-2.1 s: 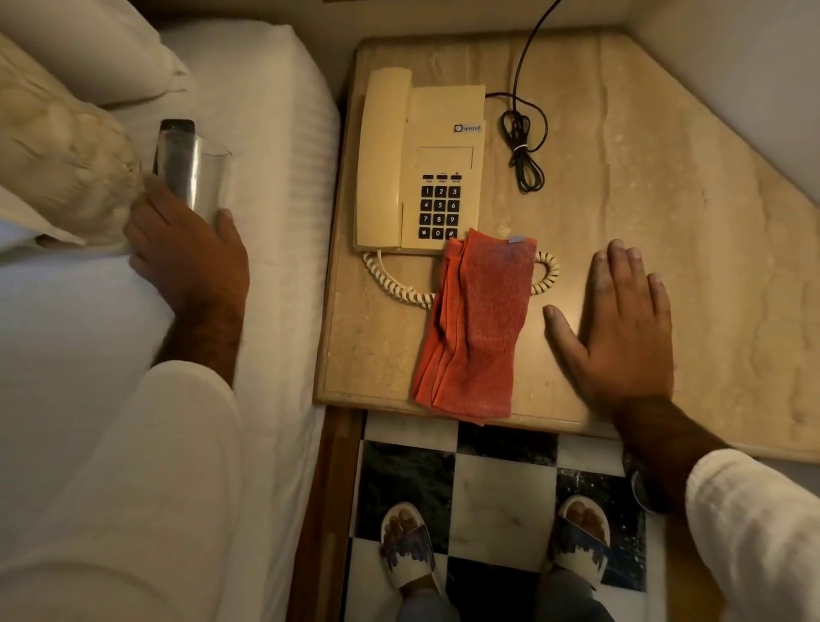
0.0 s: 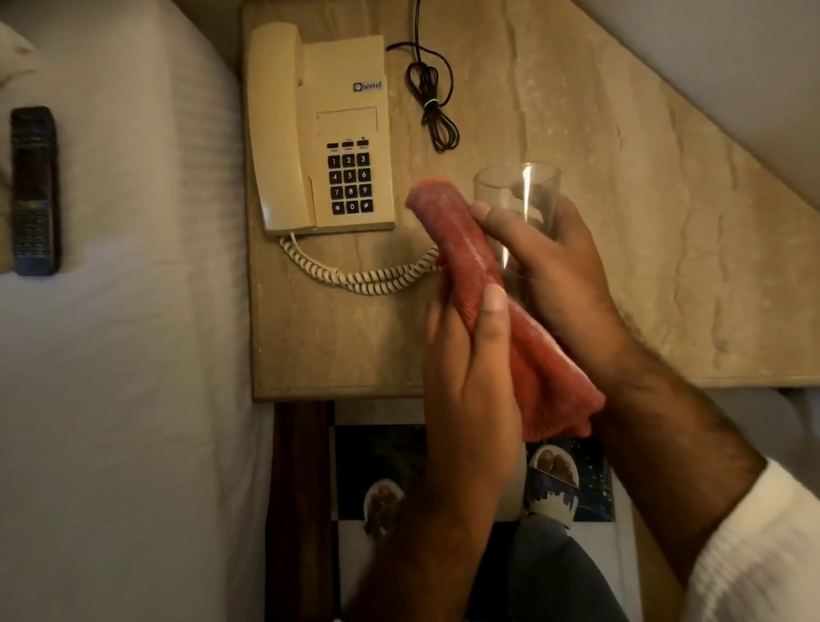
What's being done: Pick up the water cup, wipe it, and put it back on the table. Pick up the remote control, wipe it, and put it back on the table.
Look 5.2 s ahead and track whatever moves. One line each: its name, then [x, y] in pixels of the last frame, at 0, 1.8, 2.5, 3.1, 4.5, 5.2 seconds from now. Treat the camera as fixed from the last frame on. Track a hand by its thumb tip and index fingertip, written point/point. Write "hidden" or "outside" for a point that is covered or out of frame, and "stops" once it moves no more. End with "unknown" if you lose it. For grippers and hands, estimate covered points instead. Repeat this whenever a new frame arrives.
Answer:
clear drinking glass: [515, 218] [518, 234] [430, 121] [424, 145] stops
red rag: [510, 321] [468, 377] [376, 276] [376, 276] [375, 298] [380, 271]
black remote control: [35, 191] [35, 191] [35, 191] [35, 191] [140, 251] [549, 314]
left hand: [493, 282]/[493, 253] [451, 286]/[466, 308] [420, 296]/[368, 255] [418, 297]/[368, 255] [152, 311]/[119, 298] [437, 311]/[371, 268]
right hand: [474, 203]/[494, 193] [516, 144]/[550, 115] [388, 151]/[433, 80] [410, 198]/[476, 102] [482, 277]/[507, 242] [584, 245]/[516, 232]

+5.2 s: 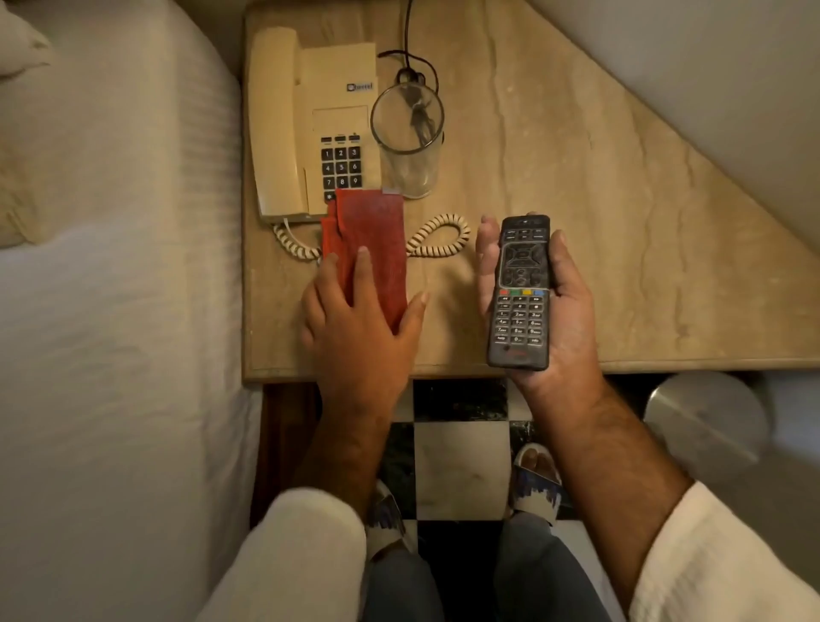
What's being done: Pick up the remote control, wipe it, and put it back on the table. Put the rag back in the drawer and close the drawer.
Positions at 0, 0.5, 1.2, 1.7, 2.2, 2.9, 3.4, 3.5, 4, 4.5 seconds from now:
red rag: [368, 257] [479, 290] [505, 291] [503, 287] [402, 329] [355, 238] [354, 259] stops
black remote control: [521, 292] [471, 410] [516, 303] [473, 381] [526, 239] [487, 215] stops
left hand: [419, 290]/[358, 251] [472, 263]/[458, 232] [497, 281]/[504, 269] [482, 248]/[482, 223] [377, 286]/[373, 263] [387, 274]/[365, 236] [447, 413]/[441, 415] [448, 397]/[435, 404] [441, 366]/[425, 363] [443, 462]/[450, 475]
right hand: [551, 226]/[493, 219] [485, 266]/[438, 266] [512, 255]/[470, 259] [481, 280]/[450, 284] [542, 189]/[528, 197] [502, 162]/[509, 146] [536, 258]/[560, 210] stops

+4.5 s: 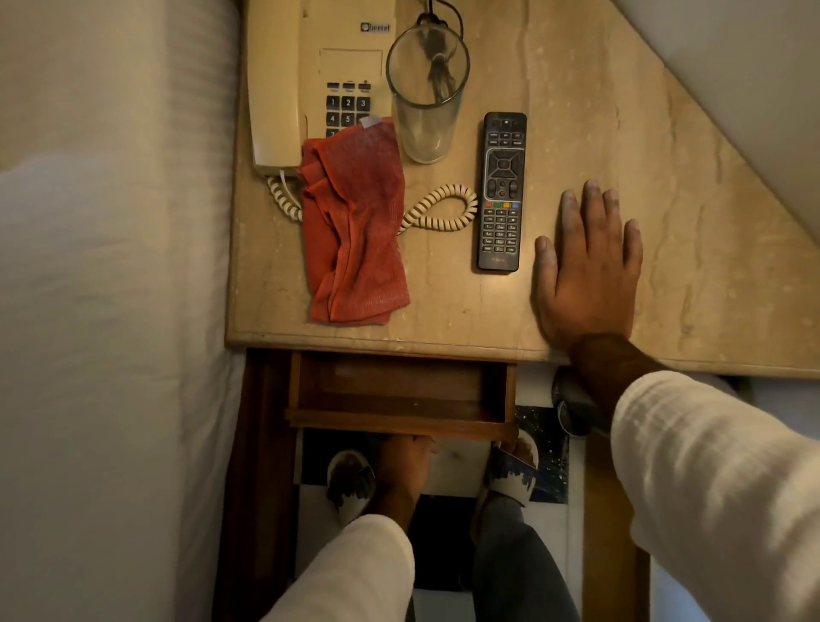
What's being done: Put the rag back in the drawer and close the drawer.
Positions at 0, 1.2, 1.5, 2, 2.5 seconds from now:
red rag: [355, 223] [362, 284] [392, 439] [411, 379] [410, 380]
left hand: [427, 440]/[433, 454] [371, 266]/[358, 255] [378, 432]/[364, 396] [408, 363]/[406, 353] [368, 439]/[360, 427]

